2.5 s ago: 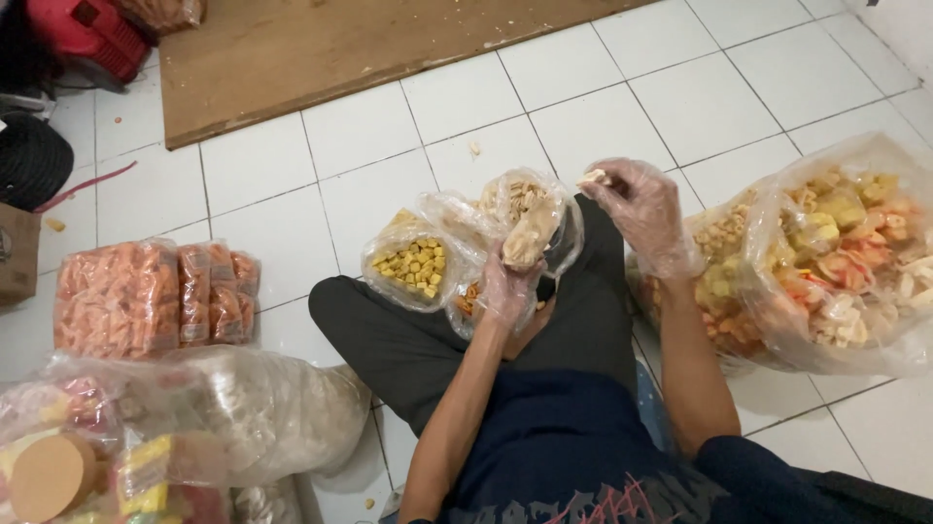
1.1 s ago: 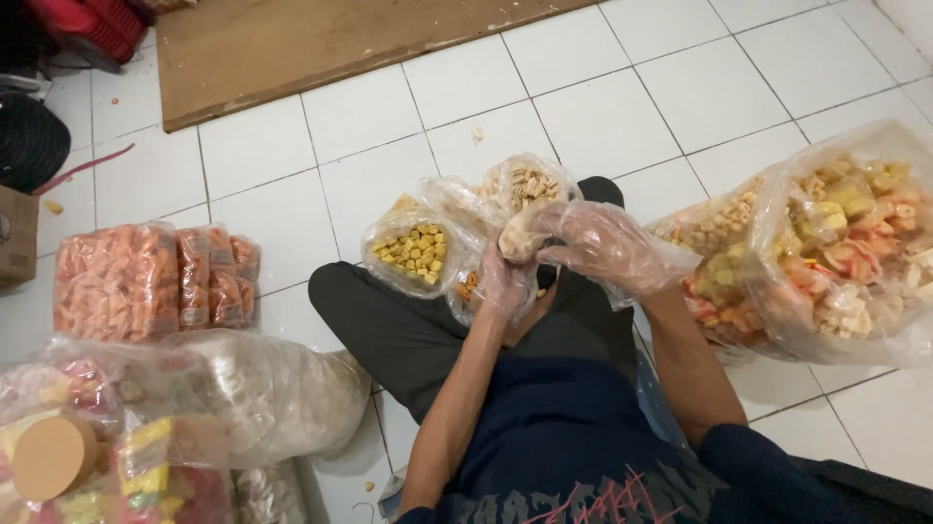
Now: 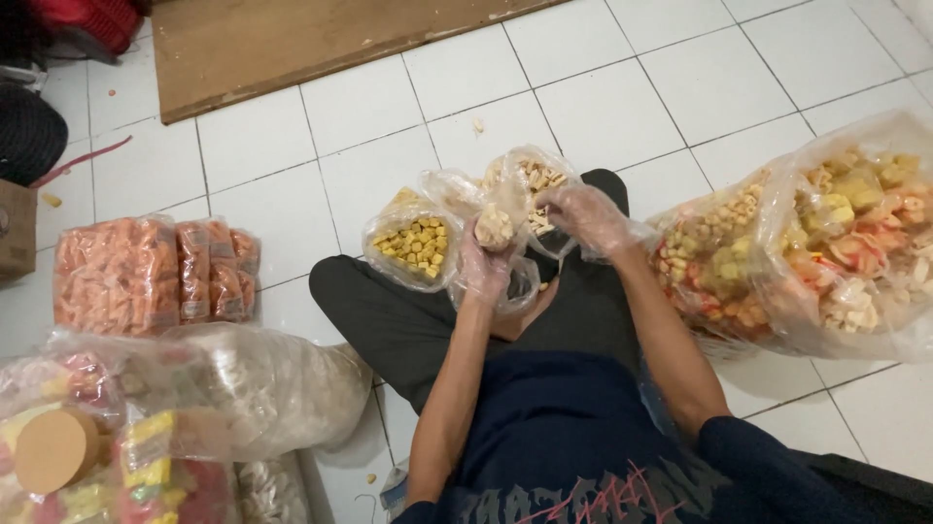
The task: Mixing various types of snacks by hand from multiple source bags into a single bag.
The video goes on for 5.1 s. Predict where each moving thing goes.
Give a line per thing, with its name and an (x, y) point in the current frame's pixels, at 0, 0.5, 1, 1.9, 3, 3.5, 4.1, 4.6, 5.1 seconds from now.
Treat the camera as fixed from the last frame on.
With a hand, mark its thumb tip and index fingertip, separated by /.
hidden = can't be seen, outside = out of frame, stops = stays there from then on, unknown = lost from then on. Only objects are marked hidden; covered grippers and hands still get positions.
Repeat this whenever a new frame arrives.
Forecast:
small clear bag of pale snack sticks: (494, 229) (503, 229) (508, 230) (525, 230) (514, 236) stops
pale snack stick: hidden hidden (566, 179) (554, 195) hidden hidden hidden hidden hidden
left hand: (473, 210)/(488, 211) (483, 208)/(496, 213) (490, 211)/(504, 216) (496, 213)/(512, 218) (497, 218)/(513, 221) (501, 218)/(513, 221) (500, 218)/(516, 222) (497, 218)/(516, 222) (505, 221)/(517, 222)
right hand: (549, 221)/(542, 210) (537, 232)/(542, 223) (557, 198)/(561, 184) (549, 203)/(550, 176) (522, 245)/(538, 231) (527, 247)/(553, 245) (527, 253)/(541, 233) (524, 251)/(533, 241) (522, 260)/(532, 254)

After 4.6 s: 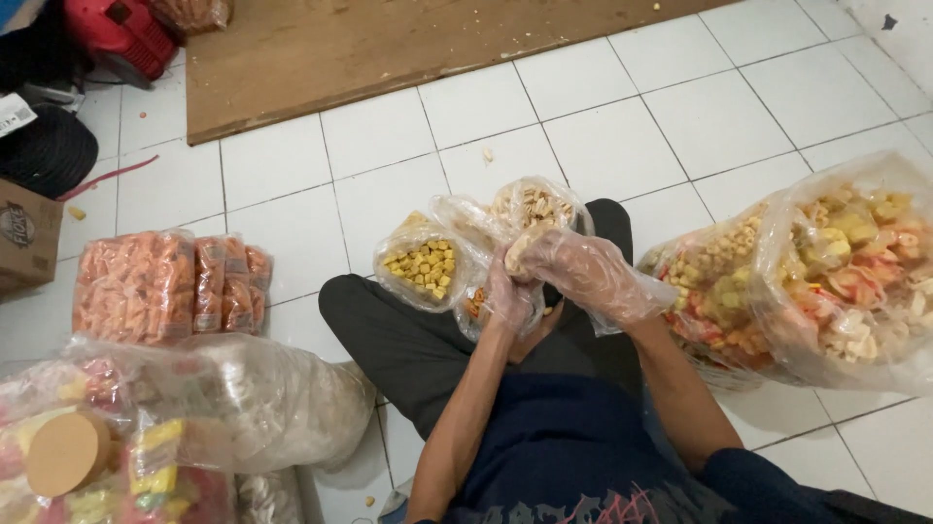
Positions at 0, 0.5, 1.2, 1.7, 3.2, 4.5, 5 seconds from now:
small clear bag of pale snack sticks: (522, 253) (525, 256) (521, 253) (523, 257) (499, 254) (514, 254) (515, 252)
left hand: (503, 240)/(521, 244) (510, 243)/(521, 244) (500, 240)/(518, 242) (503, 239)/(520, 244) (481, 240)/(496, 241) (493, 238)/(508, 238) (497, 238)/(511, 241)
right hand: (530, 270)/(538, 259) (527, 278)/(537, 273) (529, 273)/(538, 252) (534, 272)/(551, 266) (540, 254)/(543, 252) (539, 254)/(543, 235) (532, 273)/(536, 253)

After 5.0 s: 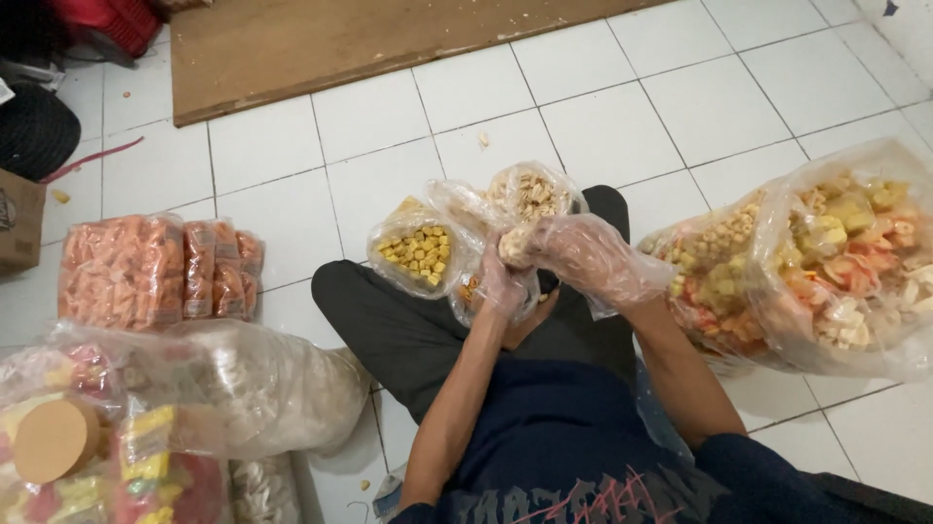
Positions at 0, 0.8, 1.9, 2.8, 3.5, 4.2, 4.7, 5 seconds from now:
pale snack stick: hidden hidden hidden (580, 192) (534, 249) hidden hidden hidden
right hand: (534, 267)/(538, 246) (560, 217)/(564, 208) (535, 229)/(542, 224) (565, 204)/(572, 187) (539, 228)/(545, 215) (555, 265)/(545, 242) (539, 268)/(548, 251) (539, 267)/(543, 249)

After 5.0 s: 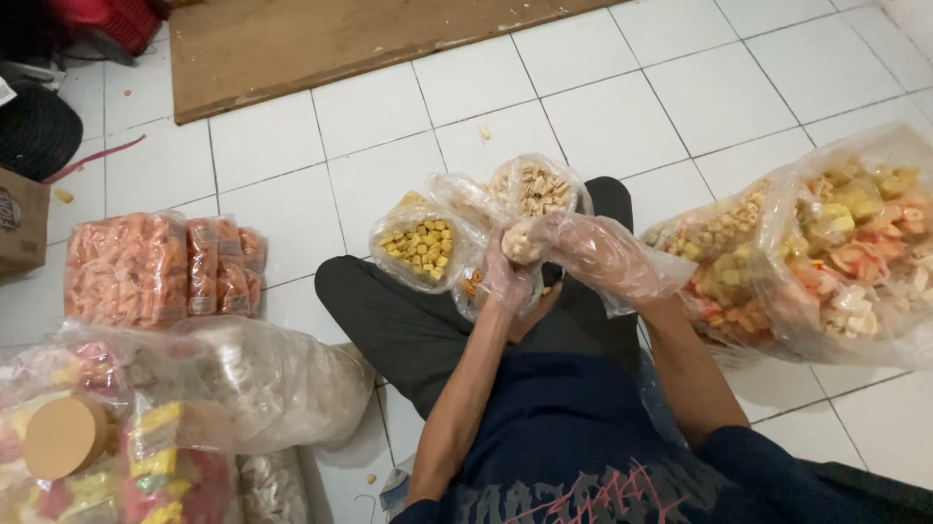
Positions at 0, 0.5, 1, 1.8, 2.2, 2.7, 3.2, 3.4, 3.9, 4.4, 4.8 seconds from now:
pale snack stick: hidden hidden hidden hidden hidden hidden (569, 197) (598, 181) (564, 206) hidden hidden
right hand: (543, 256)/(546, 238) (564, 209)/(563, 203) (526, 225)/(529, 221) (528, 209)/(530, 205) (527, 213)/(528, 210) (536, 211)/(536, 209) (573, 198)/(575, 189) (602, 186)/(603, 174) (579, 212)/(569, 210) (547, 237)/(539, 229) (560, 259)/(553, 238)

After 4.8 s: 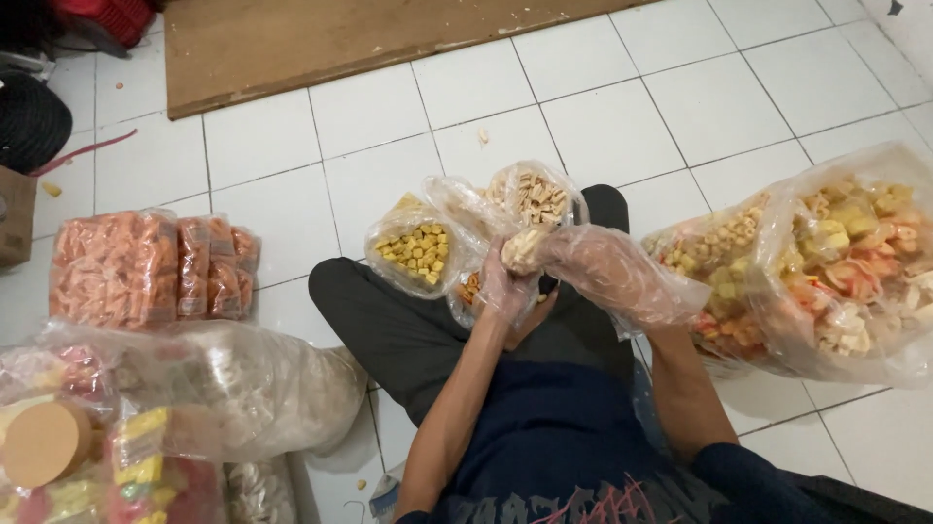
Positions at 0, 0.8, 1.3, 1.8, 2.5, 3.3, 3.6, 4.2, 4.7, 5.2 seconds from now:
pale snack stick: hidden hidden hidden hidden hidden hidden hidden hidden (585, 192) (546, 232)
right hand: (555, 271)/(548, 250) (562, 269)/(551, 243) (552, 259)/(563, 248) (563, 266)/(538, 244) (555, 254)/(566, 259) (550, 231)/(541, 222) (529, 240)/(525, 230) (528, 236)/(530, 224) (591, 195)/(596, 183) (551, 233)/(548, 224)

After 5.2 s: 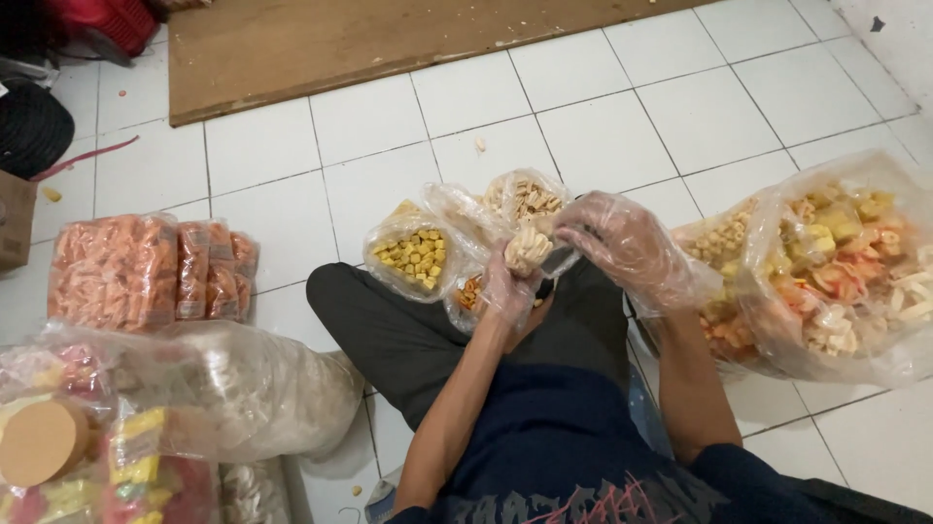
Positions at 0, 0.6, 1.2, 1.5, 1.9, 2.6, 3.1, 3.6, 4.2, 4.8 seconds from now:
pale snack stick: hidden hidden hidden hidden hidden hidden hidden hidden (581, 201) (529, 243)
right hand: (553, 234)/(550, 224) (576, 182)/(577, 166) (511, 227)/(521, 225) (513, 221)/(522, 220) (512, 210)/(520, 208) (528, 223)/(535, 220) (536, 218)/(543, 214) (540, 218)/(545, 213) (582, 196)/(583, 189) (534, 251)/(532, 236)

